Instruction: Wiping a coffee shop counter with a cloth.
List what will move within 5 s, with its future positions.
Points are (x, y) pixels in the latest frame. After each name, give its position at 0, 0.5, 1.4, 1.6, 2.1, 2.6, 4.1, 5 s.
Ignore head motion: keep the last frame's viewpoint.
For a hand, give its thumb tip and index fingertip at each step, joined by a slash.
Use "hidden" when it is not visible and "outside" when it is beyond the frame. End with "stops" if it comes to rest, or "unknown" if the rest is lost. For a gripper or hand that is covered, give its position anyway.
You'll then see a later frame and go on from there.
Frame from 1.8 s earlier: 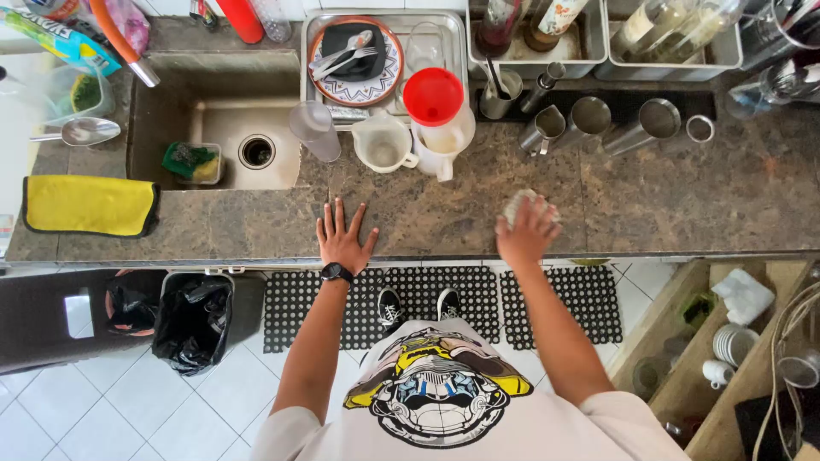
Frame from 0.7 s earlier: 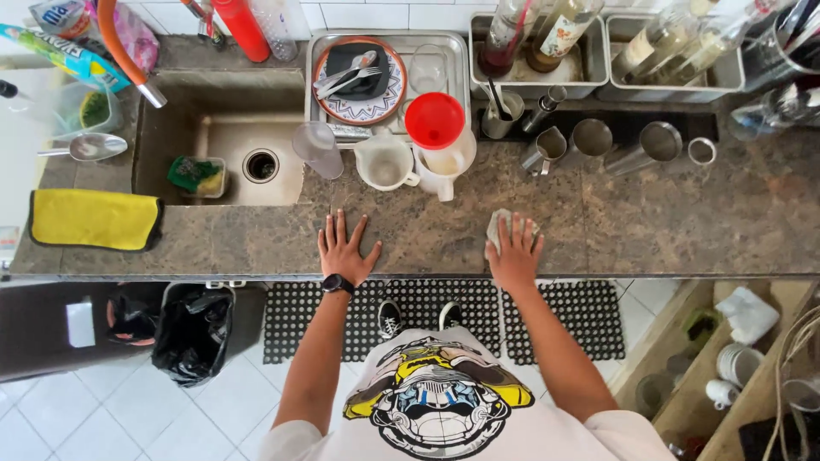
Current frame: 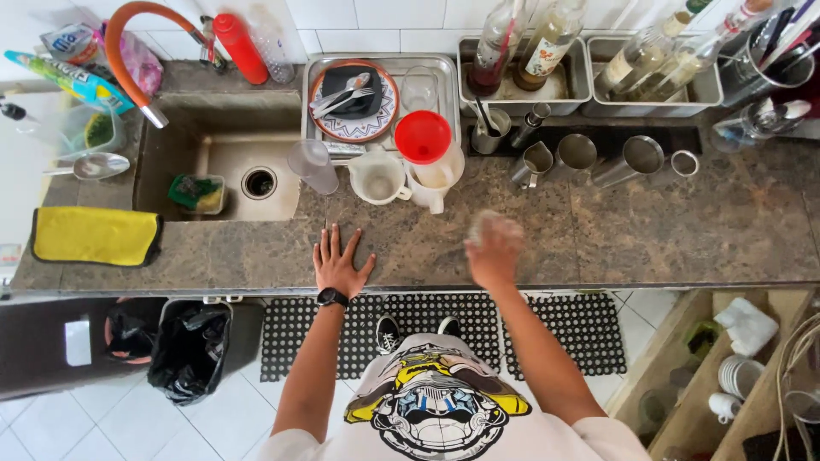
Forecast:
small striped grey cloth: (491, 232) (521, 242) (482, 264) (540, 246) (533, 243) (497, 253) (447, 242) (459, 260)
right hand: (466, 238)/(487, 214) (497, 249)/(516, 228) (465, 276)/(469, 247) (520, 250)/(538, 228) (514, 251)/(529, 230) (480, 264)/(485, 234) (429, 249)/(439, 222) (441, 274)/(446, 249)

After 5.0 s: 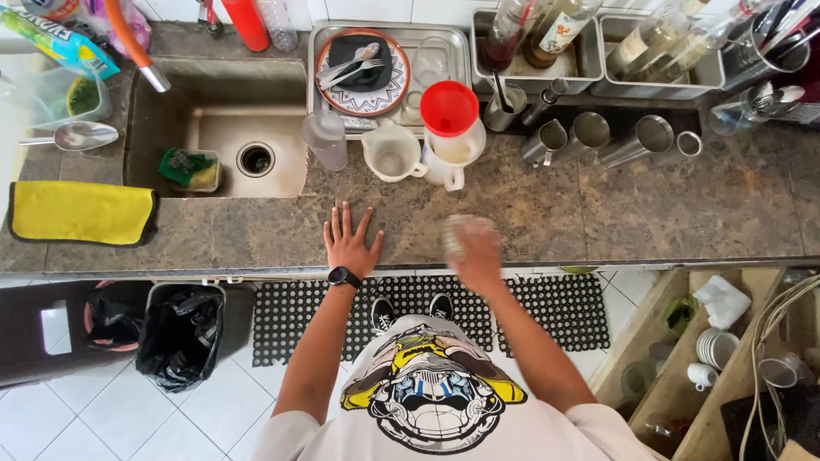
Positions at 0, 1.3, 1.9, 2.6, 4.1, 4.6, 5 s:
small striped grey cloth: (468, 237) (477, 239) (487, 237) (506, 236) (493, 216) (533, 220) (511, 243)
right hand: (449, 251)/(455, 226) (456, 255)/(459, 222) (468, 249)/(476, 221) (485, 245)/(499, 216) (468, 223)/(484, 196) (509, 222)/(531, 203) (486, 246)/(502, 219)

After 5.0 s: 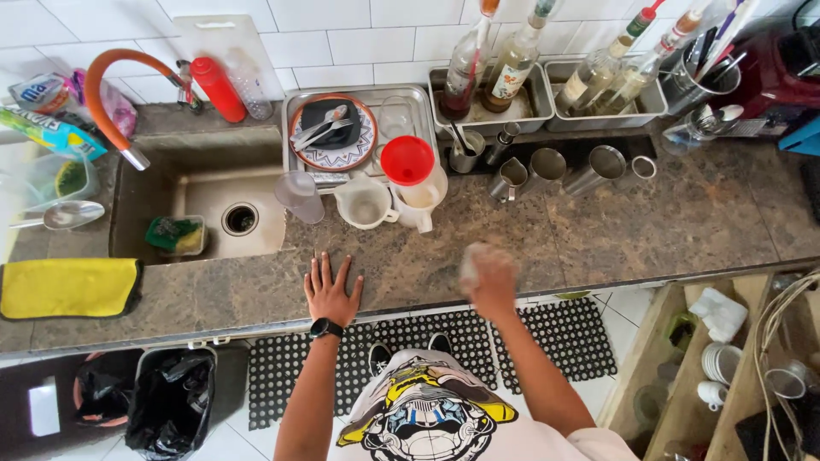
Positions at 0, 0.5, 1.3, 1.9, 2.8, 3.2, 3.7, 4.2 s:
small striped grey cloth: (484, 265) (457, 270) (510, 251) (492, 264) (483, 252) (514, 258) (424, 281) (392, 271)
right hand: (462, 271)/(472, 243) (439, 284)/(444, 255) (489, 262)/(503, 235) (474, 275)/(484, 247) (463, 254)/(477, 230) (494, 265)/(508, 239) (406, 300)/(406, 271) (396, 267)/(393, 243)

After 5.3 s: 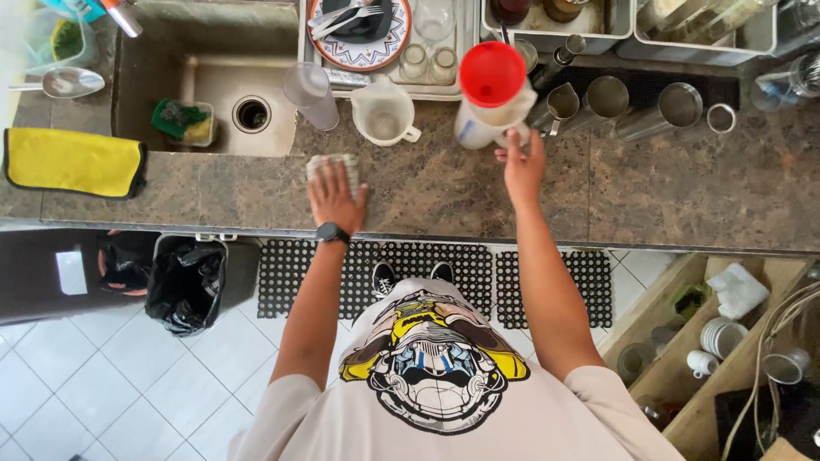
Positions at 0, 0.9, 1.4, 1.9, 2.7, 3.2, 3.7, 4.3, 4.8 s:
small striped grey cloth: (333, 178) (384, 188) (332, 169) (327, 182) (333, 171) (416, 211) (431, 197) (448, 189) (508, 204)
white plastic pitcher with red funnel: (491, 105) (509, 103) stops
left hand: (365, 185)/(339, 161) (408, 202)/(399, 167) (369, 175)/(342, 151) (359, 190)/(333, 162) (367, 182)/(342, 153) (438, 233)/(432, 197) (459, 219)/(450, 185) (478, 203)/(457, 176) (460, 199)/(451, 173)
right hand: (514, 130)/(519, 127) (497, 195)/(520, 172) (500, 195)/(523, 172) (500, 195)/(523, 172) (502, 196)/(525, 173) (503, 198)/(526, 176) (506, 196)/(523, 177) (509, 198)/(521, 179) (497, 218)/(510, 188)

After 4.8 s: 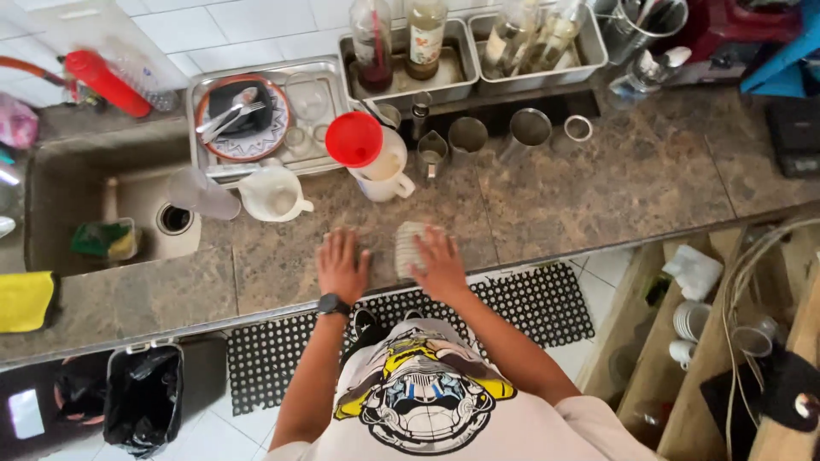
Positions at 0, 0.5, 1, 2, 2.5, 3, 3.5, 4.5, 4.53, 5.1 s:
small striped grey cloth: (415, 248) (487, 207) (538, 206) (464, 232) (425, 247) (431, 241) (442, 243) (437, 252) (455, 251) (418, 258)
left hand: (368, 254)/(353, 231) (335, 260)/(317, 239) (334, 260)/(317, 238) (334, 255)/(318, 235) (328, 258)/(315, 241) (288, 268)/(275, 245) (279, 263)/(270, 242) (293, 263)/(281, 240) stops
right hand: (409, 263)/(413, 233) (453, 215)/(479, 189) (513, 212)/(529, 192) (453, 247)/(450, 220) (403, 262)/(408, 235) (410, 242)/(426, 219) (421, 236)/(438, 217) (420, 258)/(425, 235) (432, 254)/(442, 233) (401, 259)/(402, 237)

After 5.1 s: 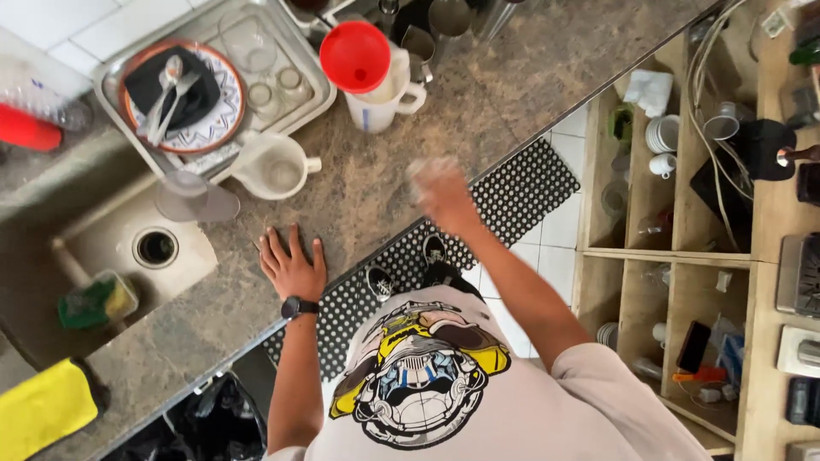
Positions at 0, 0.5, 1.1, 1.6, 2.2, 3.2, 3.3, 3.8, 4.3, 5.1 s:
small striped grey cloth: (433, 179) (433, 170) (559, 87) (579, 76) (553, 103) (505, 121) (512, 116) (551, 70) (649, 25) (584, 45)
left hand: (319, 242)/(294, 227) (382, 223)/(366, 209) (448, 148)/(436, 131) (452, 146)/(431, 125) (451, 147)/(433, 129) (449, 146)/(432, 129) (449, 143)/(430, 131) (507, 99)/(496, 79) (511, 94)/(502, 73) (511, 96)/(505, 77)
right hand: (416, 188)/(407, 166) (419, 192)/(412, 166) (533, 94)/(551, 70) (559, 89)/(565, 64) (528, 118)/(534, 91) (481, 149)/(487, 114) (496, 141)/(492, 112) (526, 98)/(539, 59) (620, 28)/(641, 6) (558, 65)/(570, 29)

